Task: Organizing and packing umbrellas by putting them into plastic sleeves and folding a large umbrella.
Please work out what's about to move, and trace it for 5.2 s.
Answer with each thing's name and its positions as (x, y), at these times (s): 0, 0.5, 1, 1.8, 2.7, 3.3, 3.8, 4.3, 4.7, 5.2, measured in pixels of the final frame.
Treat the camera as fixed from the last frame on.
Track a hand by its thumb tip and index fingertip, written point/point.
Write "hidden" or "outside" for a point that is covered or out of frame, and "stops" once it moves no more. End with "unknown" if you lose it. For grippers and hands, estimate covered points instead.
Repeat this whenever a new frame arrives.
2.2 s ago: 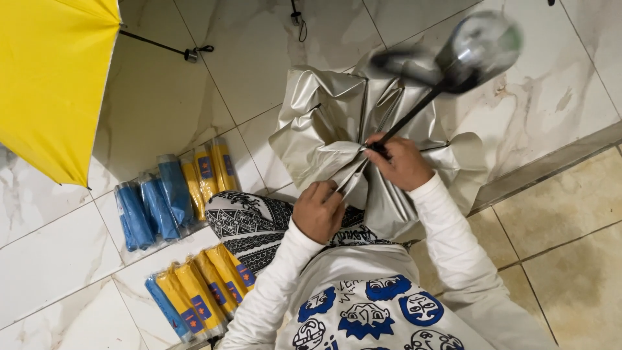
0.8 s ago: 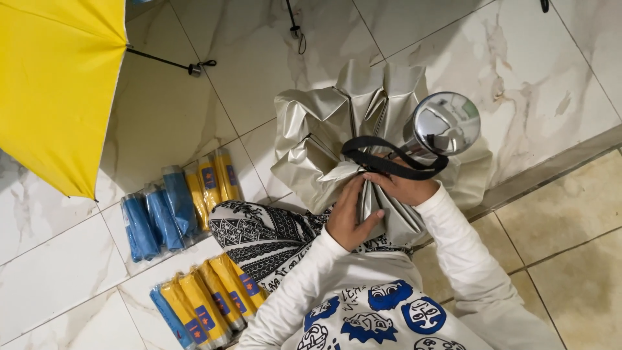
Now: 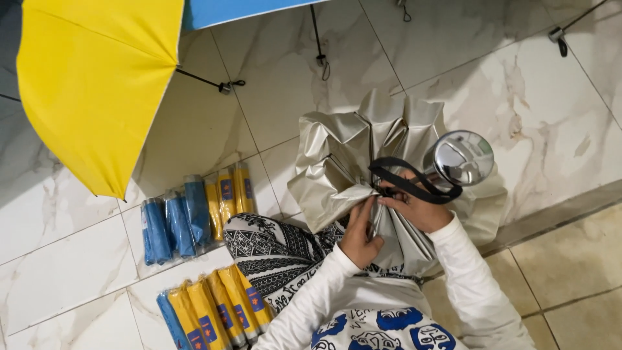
left hand: (379, 238)/(373, 193) (385, 243)/(378, 197) (401, 250)/(380, 202) (342, 193)/(337, 184) (365, 236)/(374, 188) (362, 237)/(377, 201) (357, 234)/(350, 234) (336, 236)/(339, 244) (352, 241)/(350, 221) (358, 212)/(354, 193)
right hand: (378, 197)/(380, 185) (382, 198)/(383, 182) (381, 193)/(383, 186) (383, 194)/(385, 184) (380, 192)/(381, 182) (382, 190)/(381, 185) (383, 190)/(383, 186) (387, 184)/(388, 180) (387, 184)/(387, 181) (384, 188)/(381, 183)

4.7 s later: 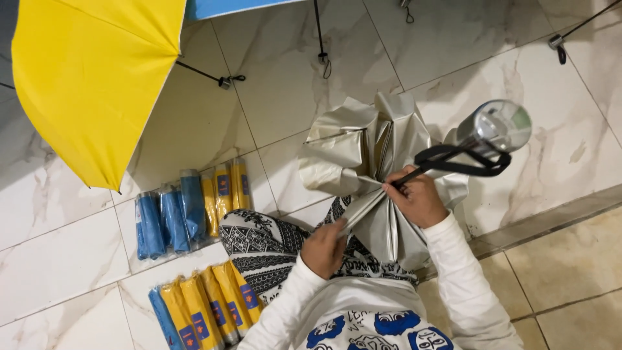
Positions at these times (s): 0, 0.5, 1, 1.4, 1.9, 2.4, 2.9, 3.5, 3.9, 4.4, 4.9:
left hand: (349, 240)/(347, 220) (356, 211)/(353, 191) (368, 194)/(361, 172) (349, 194)/(345, 158) (354, 235)/(379, 186) (377, 234)/(380, 182) (379, 212)/(382, 185) (382, 220)/(382, 190) (381, 225)/(378, 184) (365, 206)/(362, 191) (363, 159)/(352, 153)
right hand: (386, 184)/(386, 181) (382, 188)/(380, 183) (387, 193)/(384, 190) (387, 193)/(383, 191) (388, 191)/(384, 183) (386, 191)/(386, 179) (383, 193)/(383, 184) (382, 192)/(383, 184) (382, 191)/(382, 186) (384, 190)/(382, 188) (382, 194)/(379, 195)

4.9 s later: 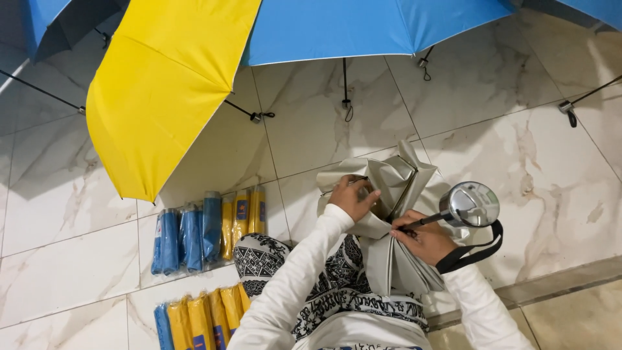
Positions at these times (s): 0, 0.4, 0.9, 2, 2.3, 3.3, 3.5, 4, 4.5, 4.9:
silver folding umbrella with chrome handle: (397, 225) (397, 224) (400, 219) (406, 216) (408, 216) (408, 213) (408, 213) (406, 215) (406, 223) (402, 222)
left hand: (379, 194)/(369, 188) (367, 226)/(376, 191) (372, 251)/(395, 209) (366, 247)/(372, 240) (369, 248)/(362, 245) (345, 240)/(347, 232) (345, 243)/(348, 243) (352, 242)/(352, 240) (401, 252)/(398, 226) (401, 258)/(390, 225)
right hand: (396, 228)/(393, 228) (395, 226)/(393, 228) (394, 223)/(395, 217) (402, 218)/(403, 214) (403, 217)/(405, 213) (403, 215)/(405, 211) (402, 214)/(405, 210) (398, 220)/(398, 214) (402, 229)/(400, 228) (396, 229)/(394, 224)

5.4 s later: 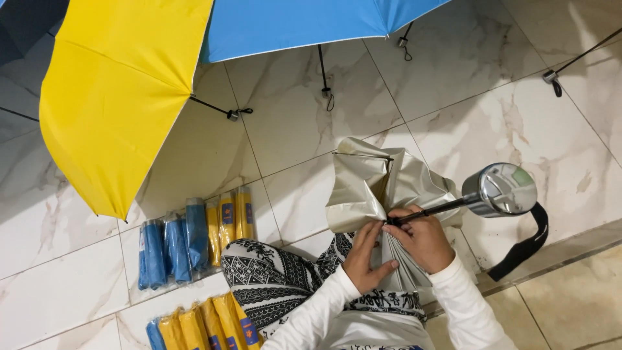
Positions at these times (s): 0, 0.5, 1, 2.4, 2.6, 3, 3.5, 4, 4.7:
silver folding umbrella with chrome handle: (392, 218) (388, 219) (397, 225) (398, 222) (398, 221) (404, 219) stops
left hand: (396, 261)/(380, 222) (409, 274)/(378, 229) (365, 204)/(361, 192) (362, 253)/(382, 237) (375, 264)/(368, 247) (358, 257)/(356, 255) (351, 256)/(351, 256) (352, 269)/(354, 266) (390, 247)/(384, 224)
right hand: (386, 228)/(389, 214) (382, 224)/(386, 218) (398, 230)/(394, 224) (392, 220)/(392, 216) (390, 219)/(391, 216) (397, 218)/(399, 213) (400, 218)/(400, 215) (400, 218)/(401, 214) (397, 223)/(397, 221)

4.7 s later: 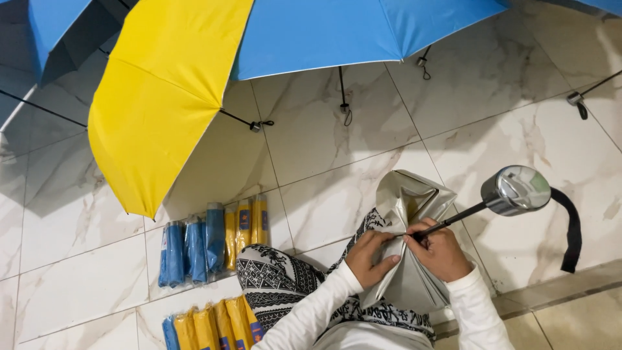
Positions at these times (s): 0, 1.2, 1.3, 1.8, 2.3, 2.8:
silver folding umbrella with chrome handle: (414, 234) (413, 238) (412, 241) (407, 245) (396, 240) (403, 237)
left hand: (399, 258)/(394, 236) (419, 301)/(397, 241) (416, 304)/(397, 242) (397, 257)/(398, 237) (399, 267)/(392, 241) (410, 276)/(396, 239)
right hand: (407, 236)/(407, 233) (400, 241)/(400, 238) (401, 242)/(401, 238) (401, 247)/(398, 247) (397, 250)/(394, 243) (405, 248)/(402, 232)

